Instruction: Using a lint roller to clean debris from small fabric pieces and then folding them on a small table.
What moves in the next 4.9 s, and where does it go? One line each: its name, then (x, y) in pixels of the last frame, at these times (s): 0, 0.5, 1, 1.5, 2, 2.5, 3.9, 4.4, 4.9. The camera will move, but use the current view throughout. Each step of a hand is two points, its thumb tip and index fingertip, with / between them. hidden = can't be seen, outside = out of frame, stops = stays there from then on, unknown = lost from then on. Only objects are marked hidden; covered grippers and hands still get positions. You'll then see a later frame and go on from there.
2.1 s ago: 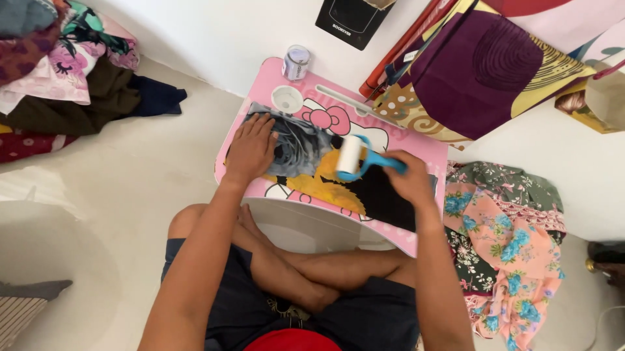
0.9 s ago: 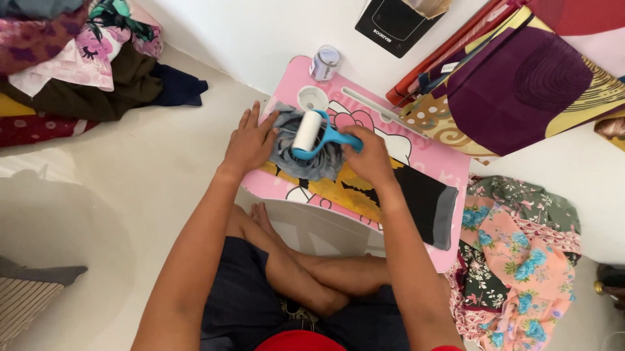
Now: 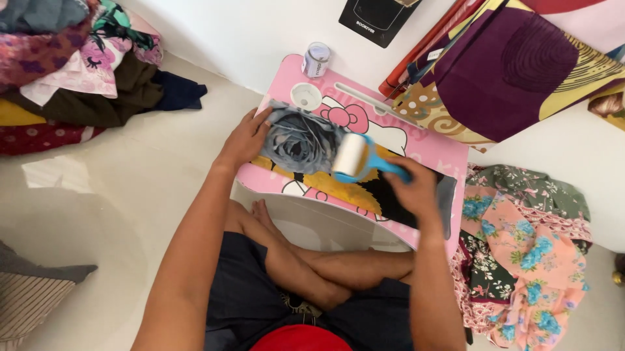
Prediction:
blue-handled lint roller: (366, 159) (370, 177) (436, 199) (309, 122) (454, 188) (447, 217) (374, 189) (361, 161) (328, 124)
right hand: (387, 177)/(387, 163) (390, 192)/(387, 179) (454, 218)/(456, 203) (331, 132)/(325, 117) (474, 203)/(471, 190) (447, 241)/(454, 226) (375, 211)/(382, 197) (364, 187)/(369, 177) (327, 145)/(332, 135)

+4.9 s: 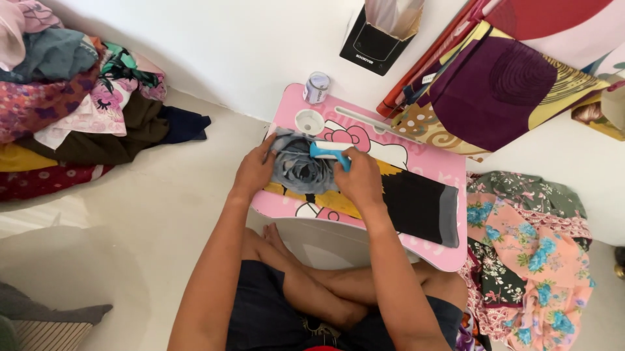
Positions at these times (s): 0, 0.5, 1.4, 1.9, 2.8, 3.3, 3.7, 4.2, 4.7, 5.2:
blue-handled lint roller: (335, 152) (308, 141) (299, 161) (375, 191) outside outside outside stops
black cloth with grey rose and yellow leaves: (363, 187) (363, 187) (363, 187) (363, 187) (363, 187) (363, 187) (363, 187) (375, 186) (373, 191) (388, 193)
left hand: (273, 151)/(274, 134) (271, 153)/(266, 137) (249, 137)/(261, 132) (272, 159)/(266, 140) (263, 154)/(249, 146) (265, 154)/(259, 148) (275, 178)/(263, 166) (278, 171)/(271, 168) (331, 247)/(337, 244) (396, 224)/(378, 198)
right hand: (335, 171)/(339, 161) (313, 156)/(317, 146) (309, 179)/(310, 165) (389, 197)/(379, 190) (613, 190)/outside (603, 161)/(620, 155) (578, 187)/(611, 181) (284, 217)/(300, 174) (292, 172)/(291, 157) (374, 161)/(362, 166)

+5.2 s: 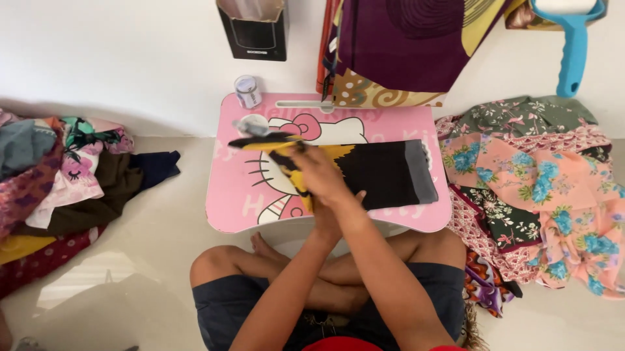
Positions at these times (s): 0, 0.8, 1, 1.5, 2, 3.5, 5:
black cloth with grey rose and yellow leaves: (342, 171) (340, 169) (344, 168) (357, 172) (360, 171) (365, 184) (348, 171)
left hand: (363, 197)/(339, 177) (355, 219)/(327, 218) (346, 213)/(320, 211) (365, 213)/(340, 200) (370, 218)/(343, 191) (318, 188)/(307, 165) (306, 188)/(299, 163)
right hand: (296, 150)/(287, 159) (358, 170)/(360, 148) (373, 169)/(373, 142) (396, 182)/(397, 161) (401, 179)/(403, 159) (361, 175)/(371, 155) (344, 163)/(342, 140)

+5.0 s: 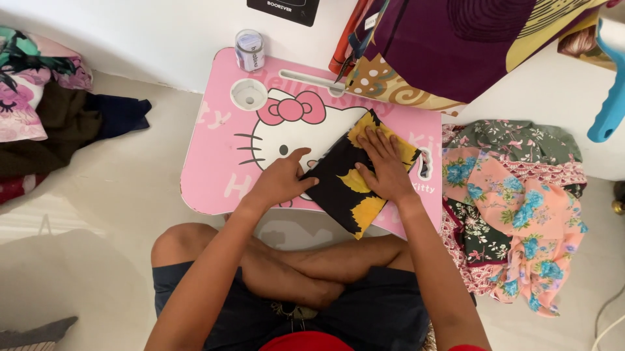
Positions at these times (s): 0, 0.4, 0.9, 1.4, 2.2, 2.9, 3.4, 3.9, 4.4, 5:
blue-handled lint roller: (613, 70) (613, 70) (613, 70) (613, 70) (613, 70) (613, 70) (613, 70) outside (344, 188) (322, 106)
black cloth with grey rose and yellow leaves: (360, 174) (356, 170) (333, 147) (343, 158) stops
left hand: (312, 184)/(307, 154) (309, 185)/(296, 159) (312, 207)/(294, 178) (344, 228)/(330, 193) (315, 155)/(305, 124) (332, 216)/(329, 178) (343, 220)/(353, 189) (330, 236)/(335, 208) (326, 230)/(331, 209) (323, 224)/(328, 204)
right hand: (355, 162)/(357, 136) (347, 154)/(346, 126) (341, 162)/(350, 134) (350, 201)/(365, 174) (332, 185)/(351, 160) (374, 199)/(401, 178) (598, 125)/outside (588, 162)/outside (352, 211)/(352, 191) (331, 123)/(330, 106)

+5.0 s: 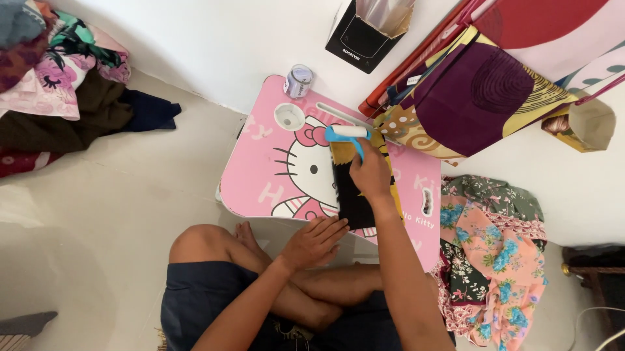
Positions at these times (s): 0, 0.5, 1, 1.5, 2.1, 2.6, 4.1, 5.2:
blue-handled lint roller: (352, 138) (390, 217) (387, 161) (405, 216) (390, 156) (353, 205) (355, 142) (378, 168)
left hand: (340, 242)/(350, 223) (343, 242)/(354, 225) (339, 250)/(354, 227) (387, 254)/(401, 226) (378, 271)/(391, 236) (344, 259)/(348, 226) (338, 256)/(349, 230) (334, 250)/(347, 226)
right hand: (358, 154)/(358, 140) (389, 238)/(396, 220) (388, 177)/(390, 164) (402, 246)/(405, 228) (390, 175)/(394, 157) (350, 229)/(358, 209) (353, 162)/(358, 150) (375, 188)/(381, 173)

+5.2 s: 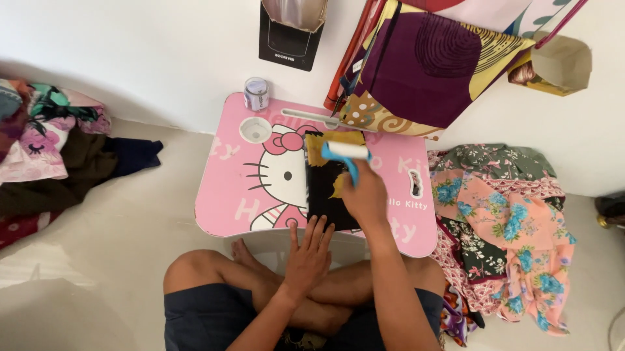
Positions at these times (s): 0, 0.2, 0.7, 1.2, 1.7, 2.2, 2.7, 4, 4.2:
blue-handled lint roller: (347, 158) (364, 212) (358, 144) (328, 205) (314, 150) (357, 200) (384, 176) (323, 142) (329, 141)
left hand: (325, 249)/(330, 223) (326, 248)/(330, 221) (324, 249)/(330, 222) (317, 244)/(322, 223) (312, 243)/(322, 224) (307, 244)/(318, 224) (342, 256)/(343, 222) (347, 269)/(346, 228) (348, 268)/(345, 222)
right hand: (348, 178)/(352, 161) (365, 233)/(372, 217) (359, 158)/(363, 146) (330, 225)/(335, 209) (320, 166)/(323, 151) (380, 211)/(372, 198) (401, 192)/(400, 176) (327, 158)/(328, 146) (332, 157)/(334, 144)

